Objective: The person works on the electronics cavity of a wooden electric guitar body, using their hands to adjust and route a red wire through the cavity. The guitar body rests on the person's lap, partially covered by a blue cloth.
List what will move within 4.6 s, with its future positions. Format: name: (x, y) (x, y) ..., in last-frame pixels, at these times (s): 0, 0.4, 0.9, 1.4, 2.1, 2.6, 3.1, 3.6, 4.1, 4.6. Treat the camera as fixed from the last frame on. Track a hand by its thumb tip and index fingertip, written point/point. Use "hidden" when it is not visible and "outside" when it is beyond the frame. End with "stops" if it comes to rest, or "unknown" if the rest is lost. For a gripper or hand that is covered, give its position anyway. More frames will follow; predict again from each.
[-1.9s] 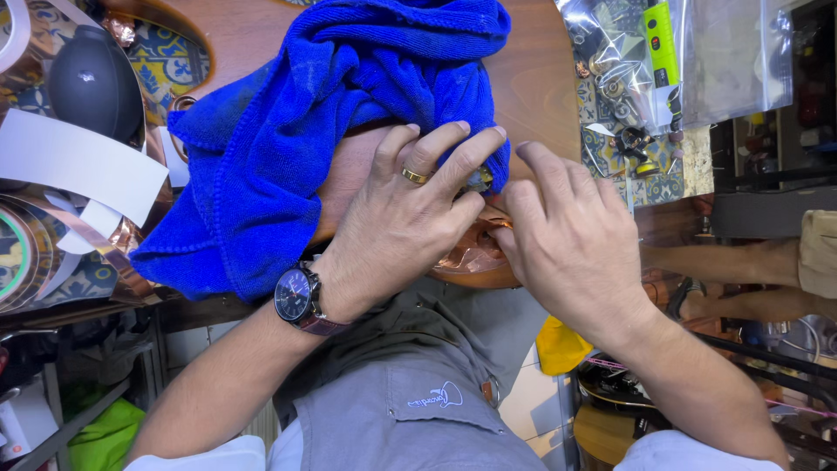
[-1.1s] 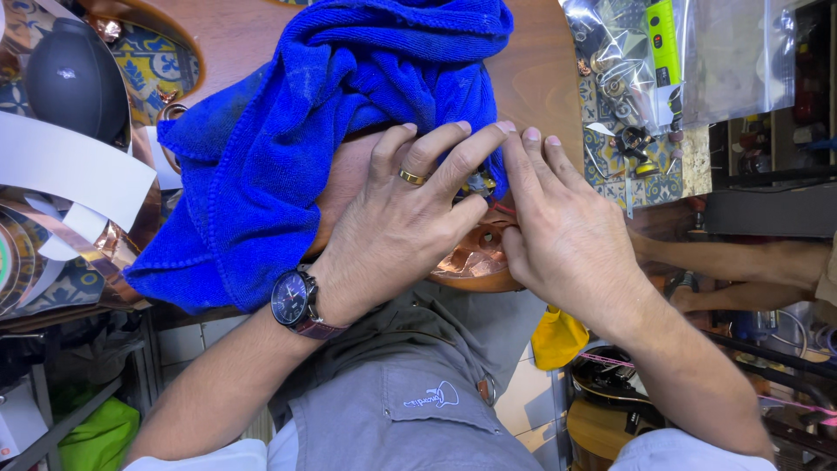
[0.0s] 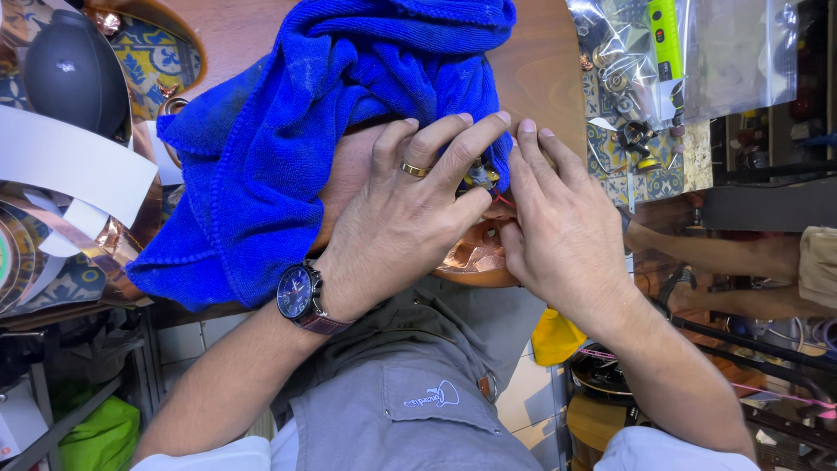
right hand: (517, 225)/(513, 138) (521, 225)/(511, 140) (510, 217)/(504, 163) (512, 217)/(509, 170) (512, 212)/(508, 176) (514, 215)/(508, 179) (514, 215)/(512, 173) (511, 217)/(514, 175) (506, 222)/(510, 181) (514, 230)/(525, 190)

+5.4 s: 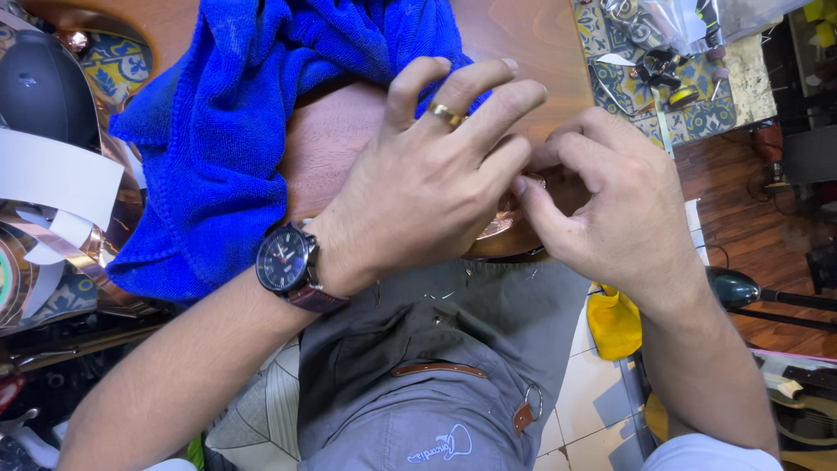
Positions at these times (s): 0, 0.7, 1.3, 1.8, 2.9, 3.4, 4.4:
left hand: (512, 164)/(505, 155) (517, 183)/(486, 175) (498, 163)/(493, 158) (498, 155)/(493, 157) (493, 163)/(497, 147) (498, 162)/(504, 154) (521, 145)/(515, 143)
right hand: (524, 177)/(535, 170) (530, 178)/(544, 184) (531, 178)/(544, 186) (544, 167)/(552, 172) (521, 183)/(526, 83) (506, 174)/(519, 119) (513, 162)/(516, 121)

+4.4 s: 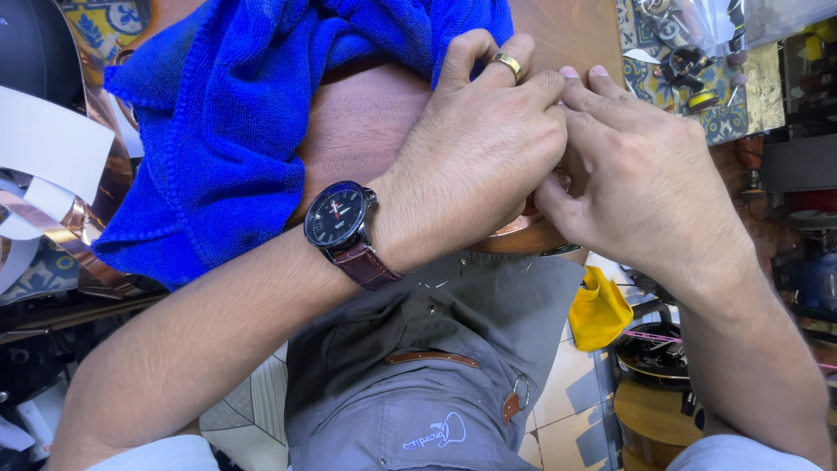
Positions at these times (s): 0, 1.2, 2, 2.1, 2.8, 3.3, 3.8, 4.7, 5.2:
left hand: (557, 141)/(549, 138) (551, 143)/(551, 126) (501, 205)/(463, 219) (497, 205)/(460, 216) (512, 256)/(480, 194) (508, 207)/(486, 194) (518, 241)/(499, 187) (500, 258)/(488, 188) (504, 256)/(490, 179)
right hand: (545, 158)/(552, 114) (548, 161)/(546, 103) (531, 152)/(560, 129) (531, 152)/(558, 121) (603, 141)/(587, 124) (612, 196)/(559, 174) (579, 195)/(524, 160) (598, 180)/(529, 175) (562, 187)/(516, 166)

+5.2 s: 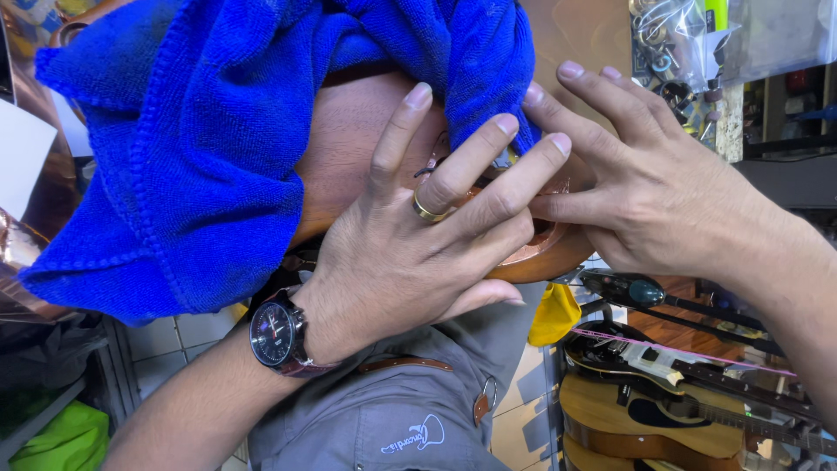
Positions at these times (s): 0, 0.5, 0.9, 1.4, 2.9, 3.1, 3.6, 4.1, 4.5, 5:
blue cloth: (272, 68) (272, 68) (272, 68) (272, 68) (272, 68) (272, 68) (272, 68) (272, 68) (288, 42) (280, 47)
red wire: (533, 202) (533, 202) (533, 202) (533, 202) (533, 202) (533, 202) (533, 202) (533, 202) (549, 216) (557, 200)
metal potentiometer: (502, 158) (502, 158) (502, 158) (502, 158) (502, 158) (502, 158) (502, 158) (502, 158) (519, 161) (518, 168)
left hand: (511, 284)/(512, 210) (514, 286)/(506, 215) (546, 289)/(515, 208) (573, 300)/(533, 199) (528, 259)/(549, 195) (534, 254)/(548, 202) (516, 214)/(547, 177) (524, 188)/(549, 195) (541, 162)/(562, 176) (527, 193)/(518, 204)
right hand: (572, 217)/(529, 192) (562, 216)/(519, 200) (568, 182)/(562, 154) (521, 186)/(536, 83) (520, 184)/(514, 107) (521, 191)/(518, 108) (530, 182)/(530, 118) (587, 172)/(555, 138) (651, 171)/(630, 146) (574, 216)/(583, 171)

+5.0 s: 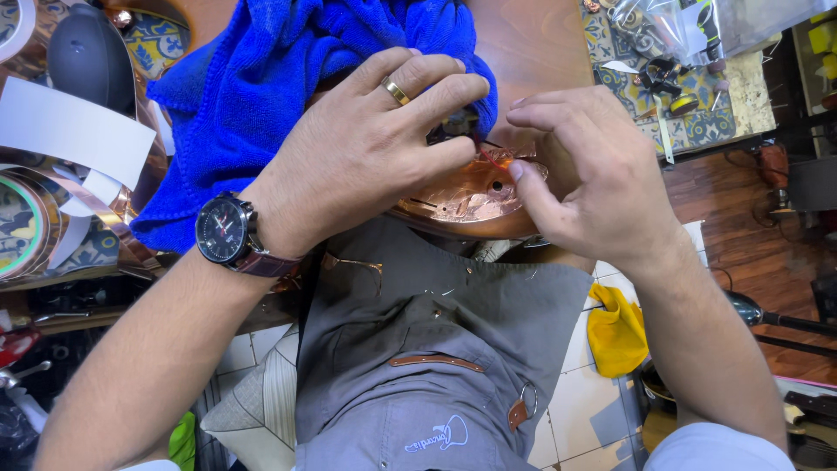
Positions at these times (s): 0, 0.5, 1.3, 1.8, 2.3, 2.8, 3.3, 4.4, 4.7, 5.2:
wooden electric guitar body: (333, 84) (484, 33) (445, 47) (311, 197) (274, 198) (290, 203) (298, 196) (292, 196) (296, 196) (324, 197)
blue cloth: (285, 65) (258, 59) (254, 61) (248, 78) (243, 80) (246, 82) (248, 84) (246, 87) stops
red wire: (497, 148) (488, 143) (489, 152) (495, 145) (498, 147) (500, 158) (502, 167) (499, 163) (493, 149) (494, 149)
metal potentiometer: (458, 124) (448, 103) hidden hidden (455, 101) (456, 117) hidden hidden hidden hidden
left hand: (463, 140)/(451, 146) (429, 134)/(423, 137) (438, 123)/(453, 117) (425, 103)/(437, 95) (428, 147)/(443, 143) (433, 157)/(432, 152) (443, 157)/(430, 141) (429, 136)/(415, 139) (434, 139)/(419, 133) (440, 131)/(420, 138)
right hand: (520, 163)/(512, 119) (481, 117)/(481, 74) (506, 123)/(489, 45) (457, 163)/(469, 29) (438, 158)/(458, 102) (439, 148)/(460, 166) (441, 147)/(444, 157) (438, 135)/(445, 151) (438, 165)/(449, 42) (443, 141)/(475, 61)

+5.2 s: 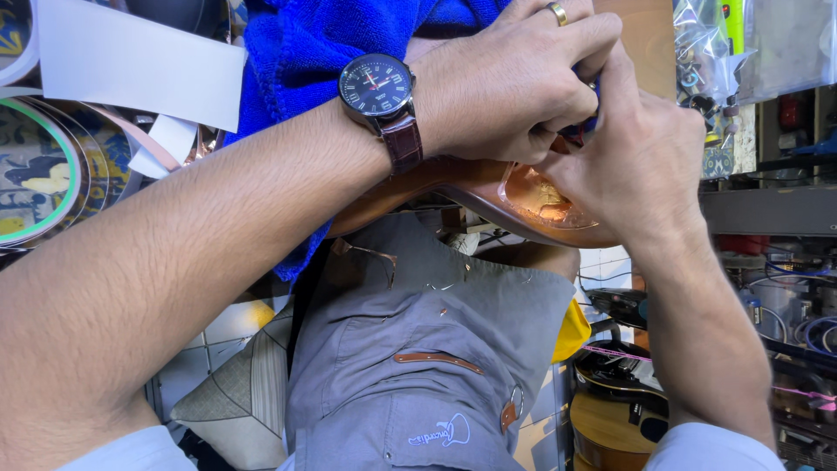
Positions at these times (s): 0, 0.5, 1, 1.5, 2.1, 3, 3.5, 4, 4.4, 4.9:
blue cloth: (327, 34) (325, 38) (327, 38) (328, 34) (330, 33) (336, 40) (342, 38) (340, 45) (337, 46) (322, 31)
red wire: (588, 148) (588, 149) (588, 149) (588, 149) (582, 140) hidden hidden hidden hidden (600, 161)
left hand: (566, 123)/(543, 127) (563, 123)/(543, 121) (567, 125)/(551, 123) (568, 126)/(555, 122) (564, 135)/(558, 127) (573, 123)/(610, 139) (610, 141)/(594, 142) (613, 127)/(599, 117) (601, 134)/(589, 130) (567, 134)/(573, 137)
right hand: (541, 132)/(606, 58) (559, 143)/(592, 71) (567, 151)/(599, 45) (569, 157)/(598, 53) (580, 146)/(587, 157) (602, 142)/(602, 141) (585, 172)/(606, 164) (592, 173)/(610, 165) (593, 165)/(606, 163) (571, 149)/(588, 151)

